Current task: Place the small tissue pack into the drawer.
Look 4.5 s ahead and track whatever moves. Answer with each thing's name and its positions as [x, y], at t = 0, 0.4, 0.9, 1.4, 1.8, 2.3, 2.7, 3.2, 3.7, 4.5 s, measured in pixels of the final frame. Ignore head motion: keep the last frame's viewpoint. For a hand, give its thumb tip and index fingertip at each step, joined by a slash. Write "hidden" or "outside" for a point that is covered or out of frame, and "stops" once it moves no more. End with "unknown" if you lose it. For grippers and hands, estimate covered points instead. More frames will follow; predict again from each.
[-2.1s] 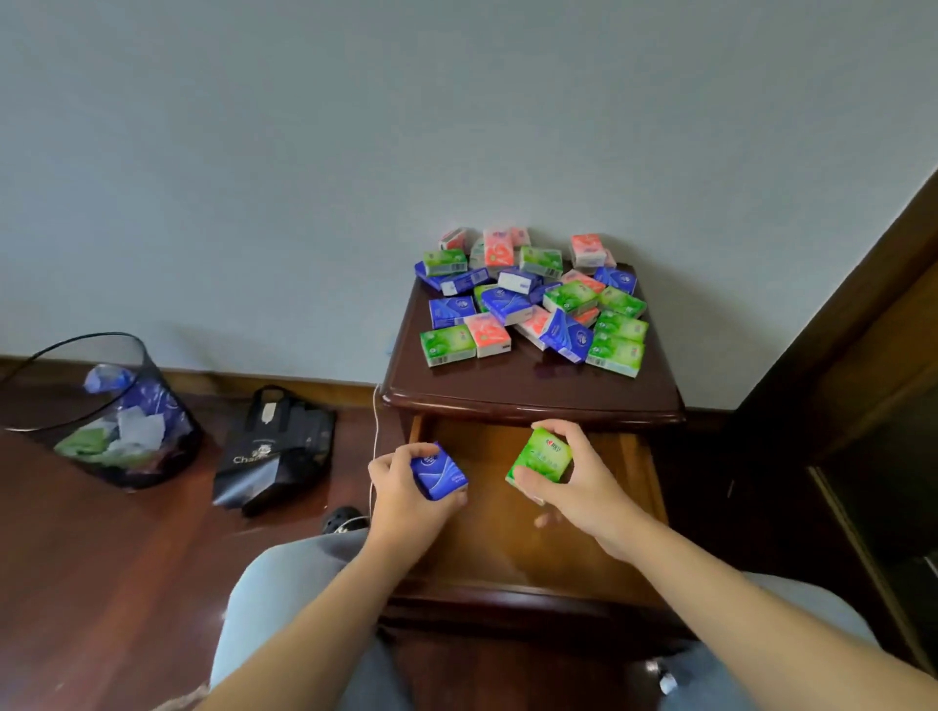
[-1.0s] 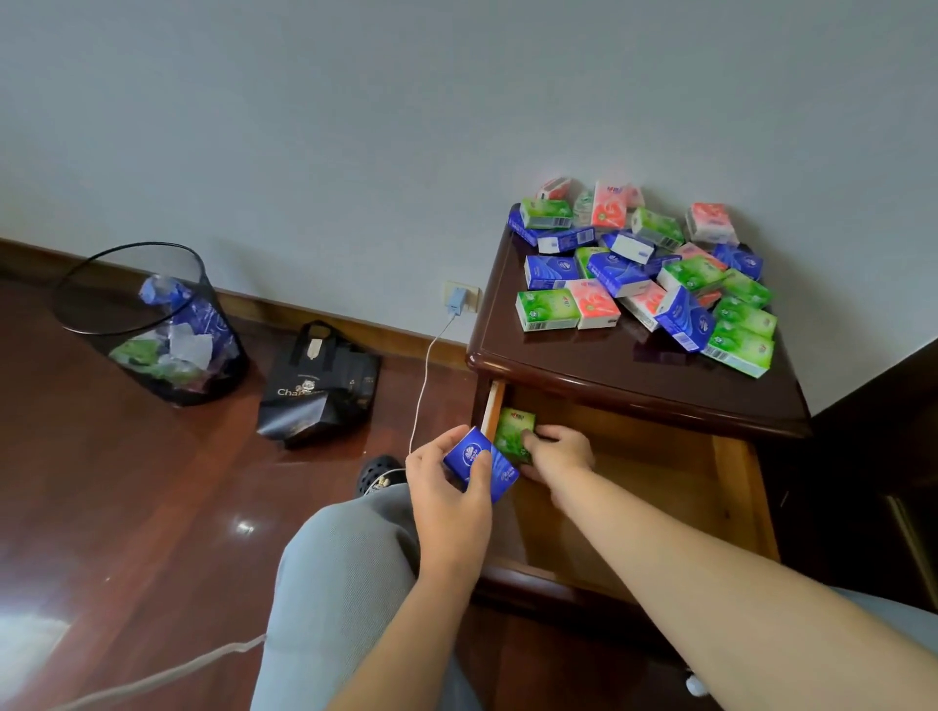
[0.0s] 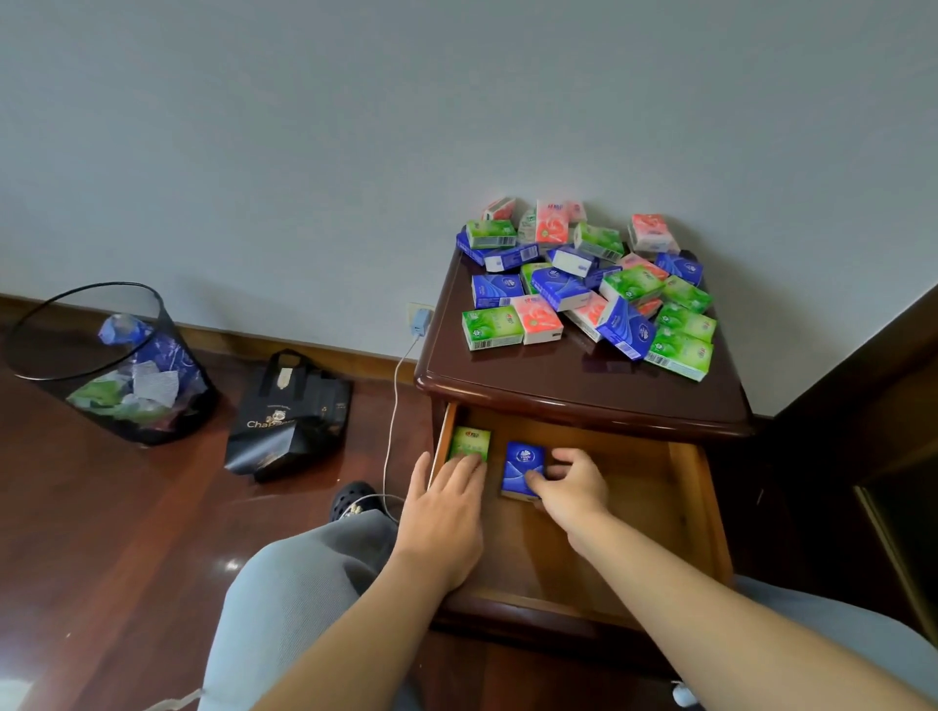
blue tissue pack: [522, 471] [506, 458] stops
green tissue pack: [679, 353] [679, 353] [679, 353] [679, 353] [677, 388] [642, 393] [643, 394] [557, 508] [464, 521] hidden
green tissue pack: [492, 327] [492, 327] [492, 327] [492, 327] [492, 327] [500, 325] [485, 360] [435, 470] [399, 473] [446, 476]
left hand: [475, 495]/[483, 448] [482, 500]/[485, 449] [486, 489]/[495, 443] [534, 421]/[543, 379] [529, 398]/[532, 358] [506, 337]/[476, 291] [500, 375]/[466, 345] [462, 484]/[418, 440] [411, 473]/[384, 453] [425, 475]/[410, 441]
right hand: [528, 473]/[552, 452] [508, 460]/[528, 437] [543, 441]/[547, 450] [675, 395]/[697, 348] [651, 401]/[691, 367] [617, 414]/[654, 362] [619, 422]/[653, 359] [550, 501]/[543, 461] [468, 532]/[490, 520] [458, 454]/[463, 456]

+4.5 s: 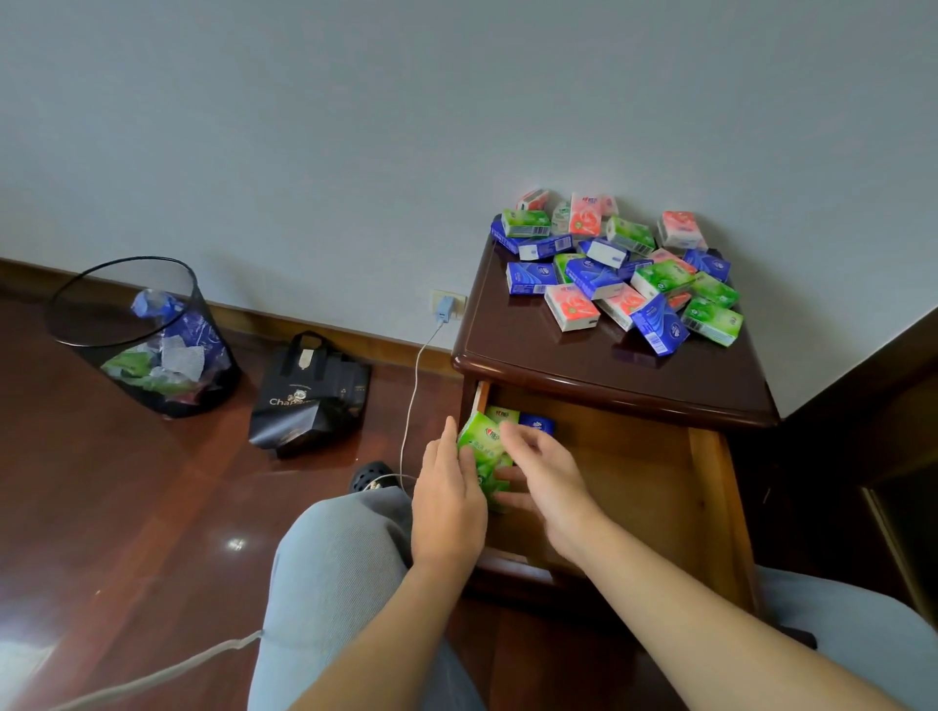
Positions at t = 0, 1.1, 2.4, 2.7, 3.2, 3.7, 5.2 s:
green tissue pack: [485, 447] [528, 486] [540, 417] stops
blue tissue pack: [660, 325] [660, 325] [660, 325] [660, 325] [660, 325] [660, 325] [496, 460]
pink tissue pack: [570, 306] [570, 306] [570, 306] [570, 306] [570, 306] [574, 308] [446, 440]
left hand: [466, 445]/[450, 413] [476, 472]/[464, 431] [506, 460]/[463, 416] [542, 392]/[530, 352] [578, 336]/[537, 307] [602, 326]/[560, 285] [470, 443]/[431, 404]
right hand: [498, 426]/[500, 430] [501, 523]/[540, 477] [513, 432]/[566, 417] [609, 370]/[621, 404] [640, 347]/[700, 327] [653, 338]/[700, 320] [505, 474]/[530, 450]

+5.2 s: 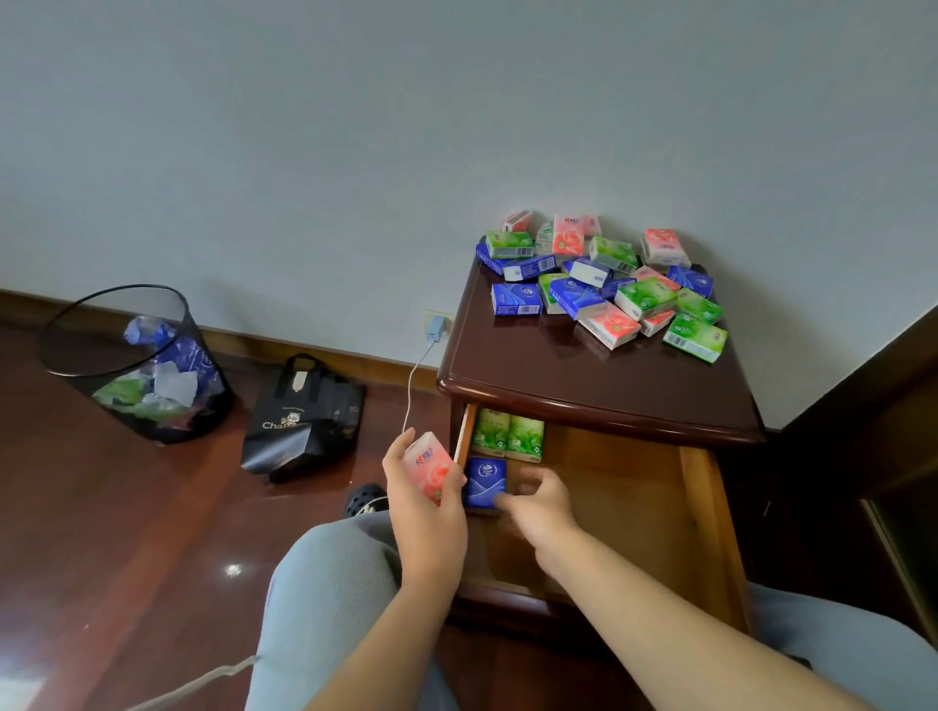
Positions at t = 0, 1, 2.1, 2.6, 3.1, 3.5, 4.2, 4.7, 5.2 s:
pink tissue pack: [429, 466] [466, 476] [521, 479] stops
green tissue pack: [646, 298] [646, 298] [646, 298] [646, 298] [646, 298] [646, 298] [653, 293] [645, 411] [513, 533]
blue tissue pack: [577, 298] [577, 298] [577, 298] [577, 298] [577, 298] [577, 298] [569, 313] [517, 414] [452, 461]
left hand: [454, 469]/[413, 431] [444, 457]/[455, 443] [504, 502]/[508, 480] [511, 499]/[511, 475] [560, 356]/[571, 393] [565, 324]/[550, 320] [563, 326]/[537, 305] [497, 427]/[508, 400] [436, 474]/[420, 450]
right hand: [492, 497]/[518, 472] [494, 453]/[491, 455] [523, 492]/[535, 482] [542, 482]/[541, 473] [626, 356]/[646, 352] [634, 319]/[673, 309] [634, 307]/[677, 286] [630, 409]/[664, 390] [502, 527]/[514, 519]

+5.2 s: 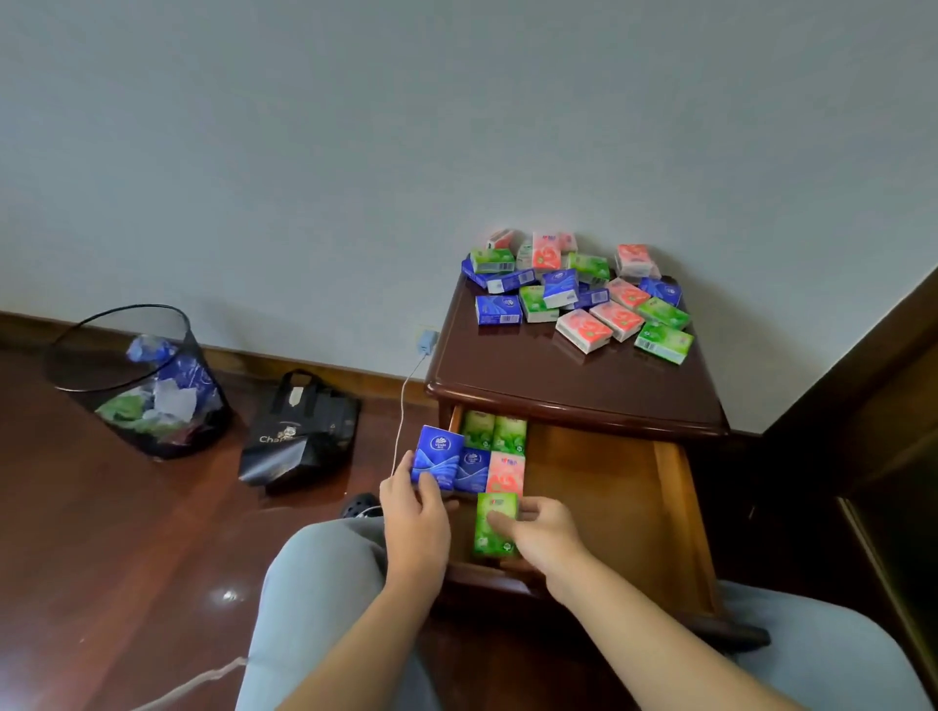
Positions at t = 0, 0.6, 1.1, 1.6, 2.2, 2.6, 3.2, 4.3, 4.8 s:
green tissue pack: [495, 525] [462, 526] [461, 519] stops
blue tissue pack: [437, 457] [437, 457] [435, 457] [450, 459] [510, 531] [498, 527] [495, 523] [500, 536] [500, 536]
left hand: [422, 469]/[408, 448] [418, 471]/[408, 450] [418, 470]/[406, 449] [429, 472]/[417, 449] [432, 494]/[428, 458] [439, 500]/[437, 463] [437, 506]/[437, 462] [514, 367]/[483, 329] [522, 337]/[498, 300]
right hand: [485, 519]/[496, 513] [456, 525]/[478, 521] [460, 523]/[479, 520] [471, 451]/[478, 457] [505, 531]/[521, 523] [479, 553]/[514, 521] [460, 545]/[511, 508] [575, 359]/[607, 320] [566, 353]/[609, 328]

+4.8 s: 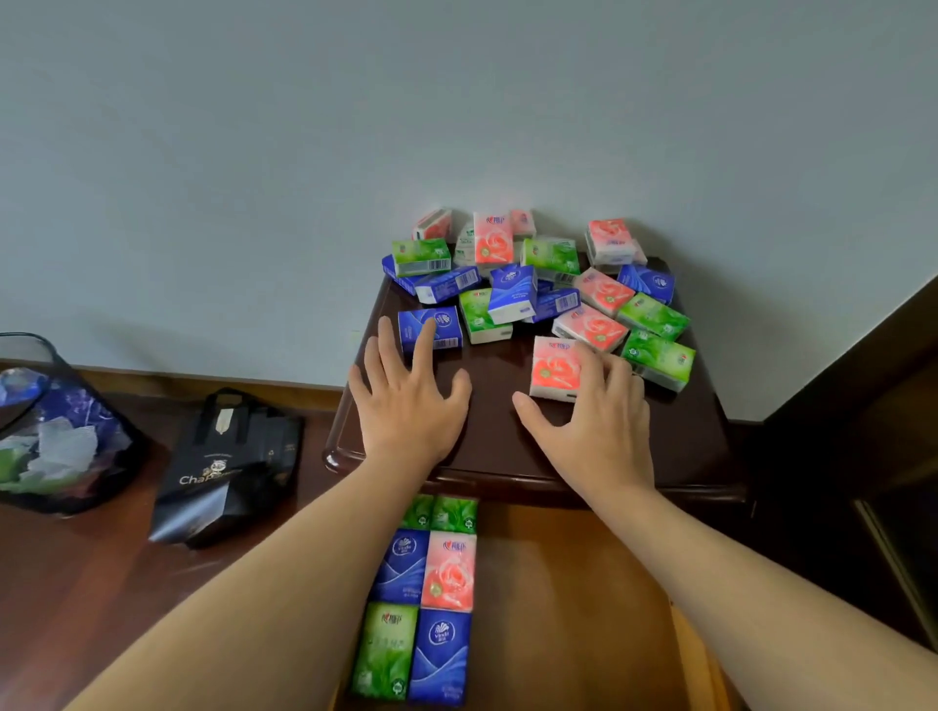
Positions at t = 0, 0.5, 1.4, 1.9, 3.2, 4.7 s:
pink tissue pack: [557, 368] [548, 390] [531, 532] [517, 547] [500, 545] [500, 545]
blue tissue pack: [429, 328] [430, 365] [429, 617] [417, 633] [531, 573] [543, 539]
left hand: [461, 371]/[425, 320] [462, 379]/[425, 339] [470, 638]/[404, 563] [464, 650]/[400, 582] [482, 605]/[487, 569] [510, 602]/[519, 529]
right hand: [522, 395]/[581, 350] [528, 396]/[570, 375] [508, 543]/[530, 515] [516, 541]/[535, 534] [526, 578]/[526, 571] [544, 532]/[571, 514]

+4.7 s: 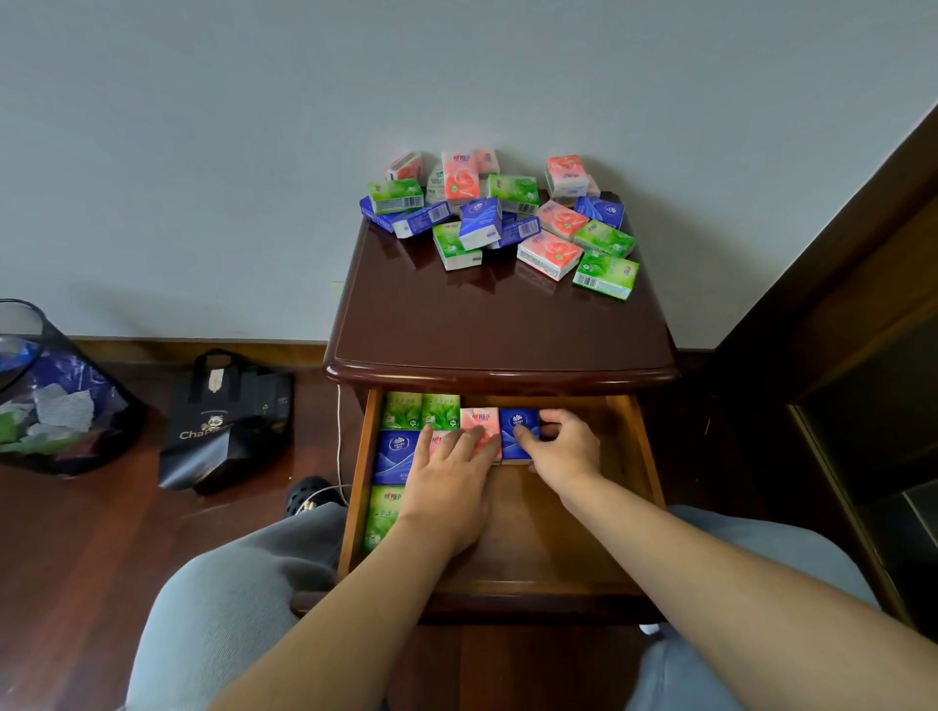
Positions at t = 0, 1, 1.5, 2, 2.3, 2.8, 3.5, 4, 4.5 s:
green tissue pack: [605, 274] [605, 274] [555, 314] [540, 315] [539, 315] [539, 310] [519, 481] [484, 504] [480, 494]
blue tissue pack: [479, 223] [479, 223] [479, 223] [479, 223] [480, 216] [449, 339] [418, 485] stops
left hand: [492, 478]/[497, 421] [520, 356]/[504, 309] [522, 354]/[501, 310] [497, 261]/[477, 205] [485, 232]/[477, 198] [426, 333]/[427, 308] [423, 493]/[385, 488] [420, 494]/[385, 488] [421, 490]/[382, 470]
right hand: [519, 427]/[542, 413] [586, 308]/[619, 264] [538, 329]/[568, 292] [528, 328]/[553, 301] [526, 328]/[556, 302] [519, 329]/[544, 296] [507, 477]/[517, 468] [481, 500]/[502, 494] [480, 490]/[501, 489]

